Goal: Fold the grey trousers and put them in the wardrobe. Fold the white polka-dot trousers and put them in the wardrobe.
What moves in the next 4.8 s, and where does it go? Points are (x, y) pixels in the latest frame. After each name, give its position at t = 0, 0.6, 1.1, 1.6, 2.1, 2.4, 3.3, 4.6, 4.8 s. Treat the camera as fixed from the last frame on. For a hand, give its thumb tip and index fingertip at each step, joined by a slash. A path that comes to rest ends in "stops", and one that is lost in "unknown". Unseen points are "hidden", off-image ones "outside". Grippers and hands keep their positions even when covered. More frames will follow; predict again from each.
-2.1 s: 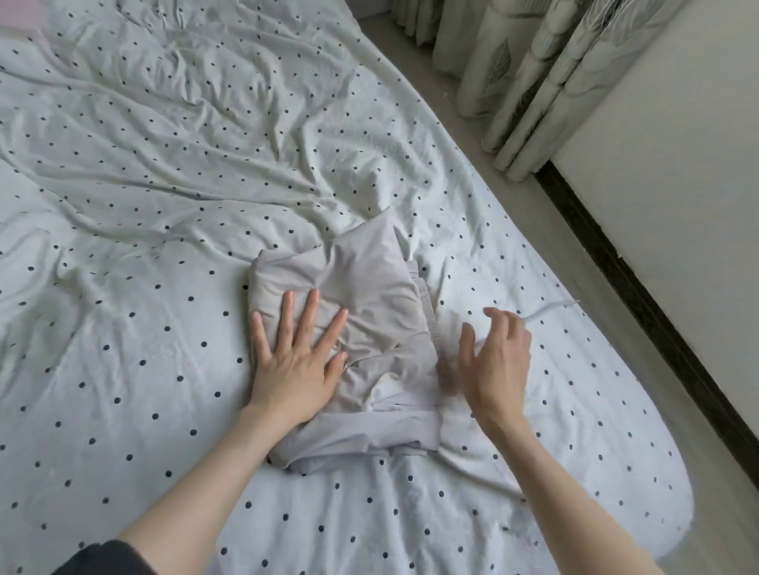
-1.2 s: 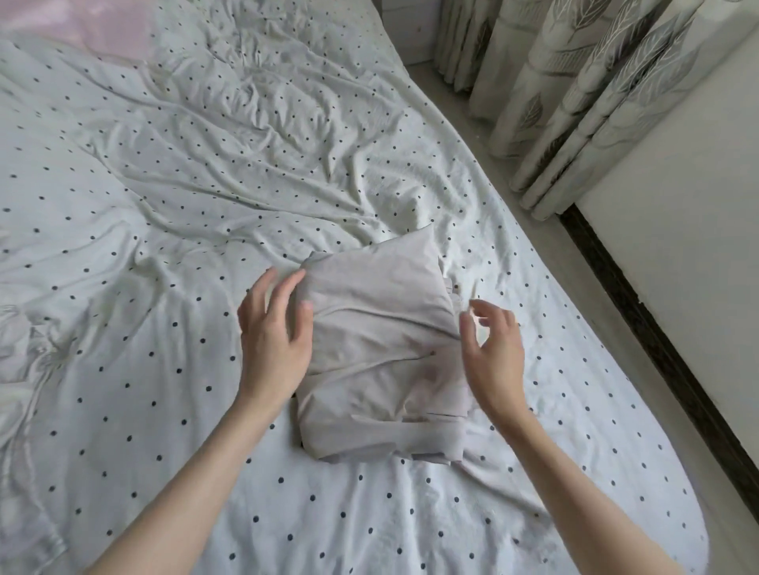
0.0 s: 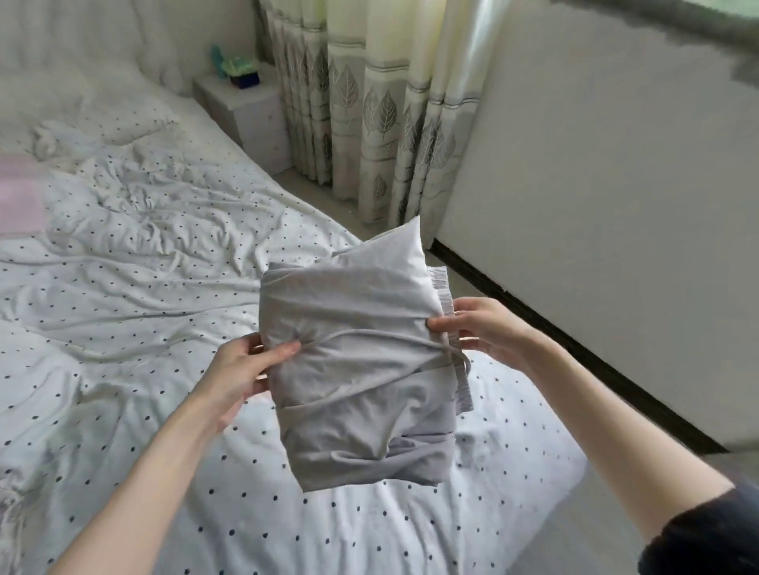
grey trousers: (362, 365) outside hidden hidden hidden hidden hidden hidden hidden
left hand: (298, 347)/(296, 339) outside unknown
right hand: (426, 329)/(433, 319) outside unknown

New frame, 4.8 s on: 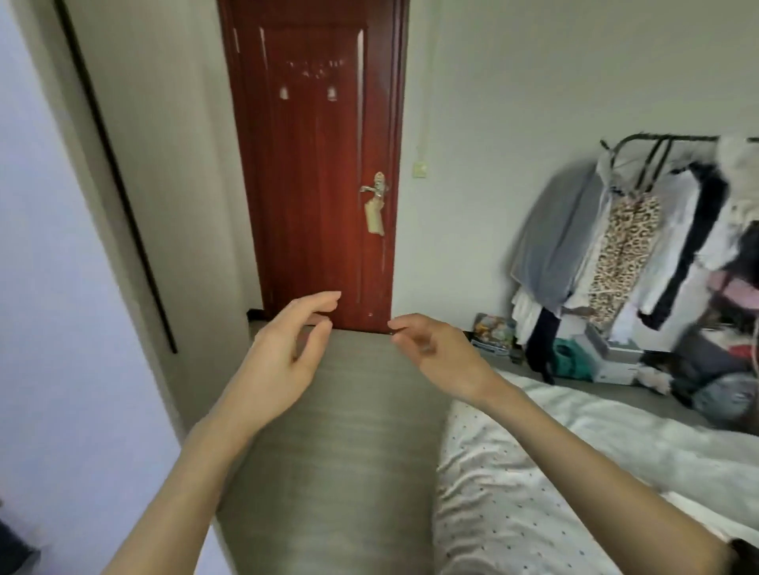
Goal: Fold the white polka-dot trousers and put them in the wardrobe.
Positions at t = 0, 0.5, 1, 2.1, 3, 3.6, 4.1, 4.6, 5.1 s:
left hand: (327, 325)/(344, 297) (640, 347)/(663, 339) (720, 438)/(732, 445) outside outside outside outside outside outside
right hand: (392, 336)/(383, 325) (708, 384)/(695, 375) outside (756, 524)/(754, 544) outside outside outside outside outside

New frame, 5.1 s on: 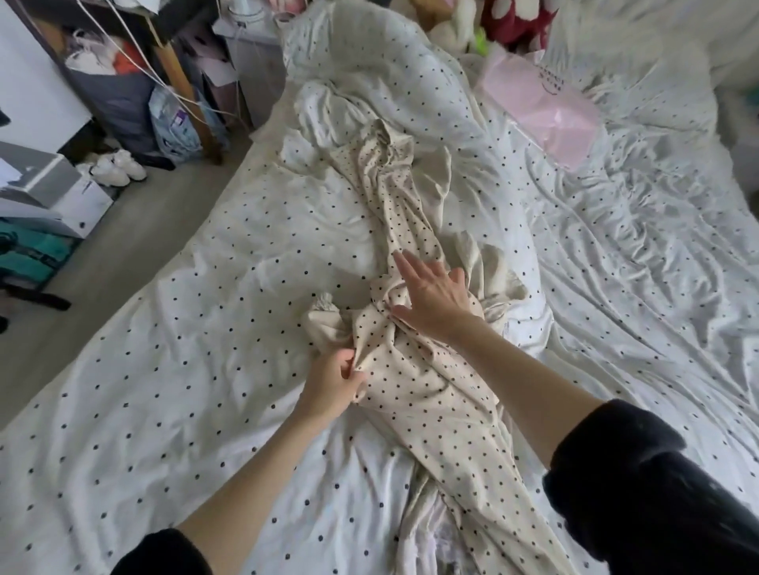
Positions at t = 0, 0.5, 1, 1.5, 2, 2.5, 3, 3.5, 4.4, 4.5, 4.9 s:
white polka-dot trousers: (417, 368) (443, 391) (498, 451) (568, 546) outside outside outside outside outside outside outside
left hand: (361, 371)/(364, 375) (354, 482)/(345, 491) (411, 468)/(406, 484) (571, 475)/(570, 489) outside outside outside outside outside outside outside
right hand: (386, 302)/(394, 248) (491, 366)/(483, 355) (637, 505)/(614, 486) outside outside outside outside outside outside outside outside

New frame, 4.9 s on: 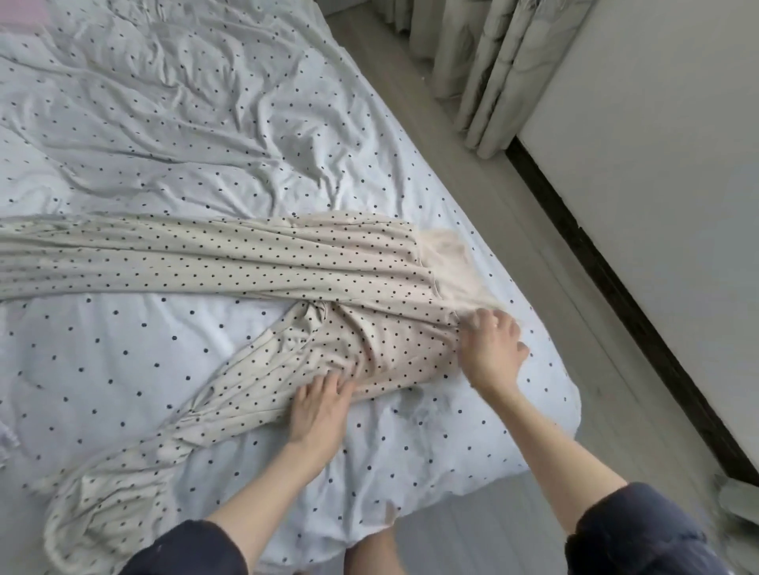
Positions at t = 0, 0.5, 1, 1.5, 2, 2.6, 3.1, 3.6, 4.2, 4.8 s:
white polka-dot trousers: (306, 290) (296, 301) (283, 324) (255, 335) (145, 461) (100, 461) (132, 264) (123, 262) (0, 288) outside
left hand: (333, 400)/(353, 369) (228, 476)/(233, 449) outside/(166, 574) (73, 492)/(80, 485) outside outside outside outside outside outside
right hand: (469, 330)/(477, 313) (280, 443)/(274, 413) (292, 463)/(294, 442) (125, 494)/(147, 460) outside/(45, 482) outside (48, 283)/(39, 261) (27, 290)/(41, 298) outside (14, 284)/(9, 259)

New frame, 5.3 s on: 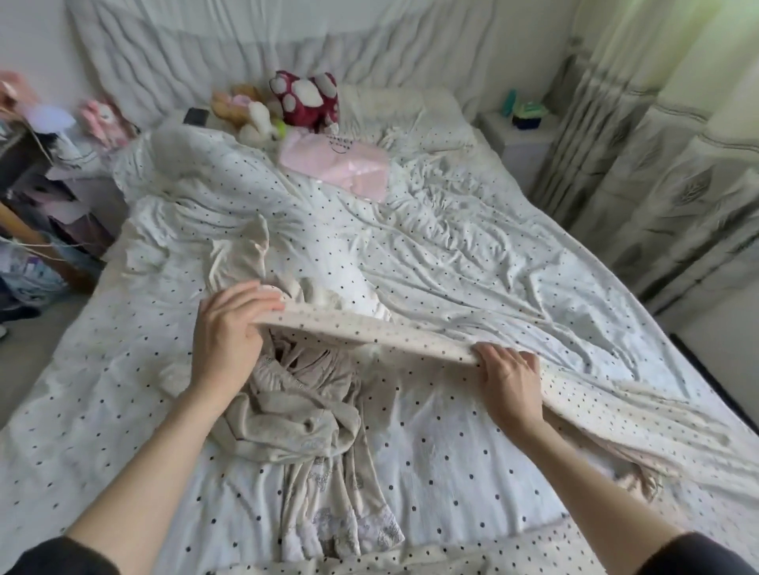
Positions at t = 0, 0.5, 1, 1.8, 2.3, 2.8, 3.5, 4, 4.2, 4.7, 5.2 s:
white polka-dot trousers: (569, 397) (499, 453) (486, 476) (551, 537) (588, 548) (560, 462) (530, 423) (530, 420) (517, 418) (469, 418) (438, 417)
left hand: (234, 331)/(273, 308) (194, 513)/(243, 475) (358, 546)/(375, 491) outside outside (530, 418)/(521, 410) (484, 377)/(480, 365) (418, 444)/(412, 417) (359, 481)/(360, 463) (300, 372)/(310, 356) (323, 404)/(309, 364)
right hand: (488, 366)/(477, 354) (465, 506)/(441, 474) (527, 553)/(508, 506) outside/(737, 549) outside outside (643, 395)/(645, 372) (535, 430)/(520, 414) (483, 428)/(473, 407) (416, 396)/(418, 368) (346, 402)/(341, 387)

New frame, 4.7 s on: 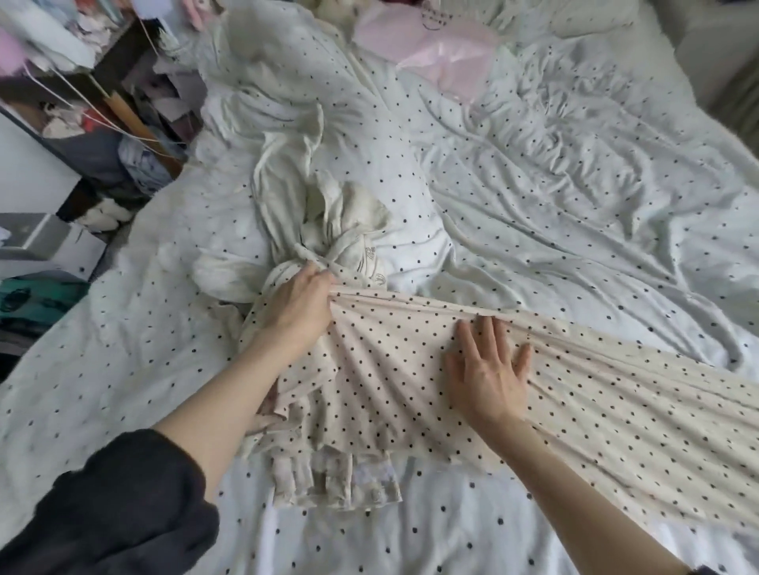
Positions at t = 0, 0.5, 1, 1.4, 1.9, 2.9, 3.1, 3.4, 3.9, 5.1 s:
white polka-dot trousers: (516, 391) (475, 379) (415, 354) (374, 359) (386, 359) (415, 381) (415, 391) (552, 402) (564, 397) (553, 406)
left hand: (314, 290)/(331, 274) (340, 331)/(334, 284) (268, 323)/(271, 324) (276, 364)/(264, 333) (263, 368)/(249, 366) (225, 370)/(222, 378) (232, 348)/(219, 353) (405, 363)/(414, 306) (379, 404)/(390, 380) (360, 405)/(362, 400)
right hand: (451, 347)/(462, 315) (366, 335)/(367, 318) (297, 318)/(307, 326) (278, 260)/(279, 264) (297, 282)/(293, 303) (279, 360)/(278, 327) (309, 322)/(313, 312) (463, 310)/(439, 317) (416, 326)/(444, 301) (475, 358)/(480, 370)

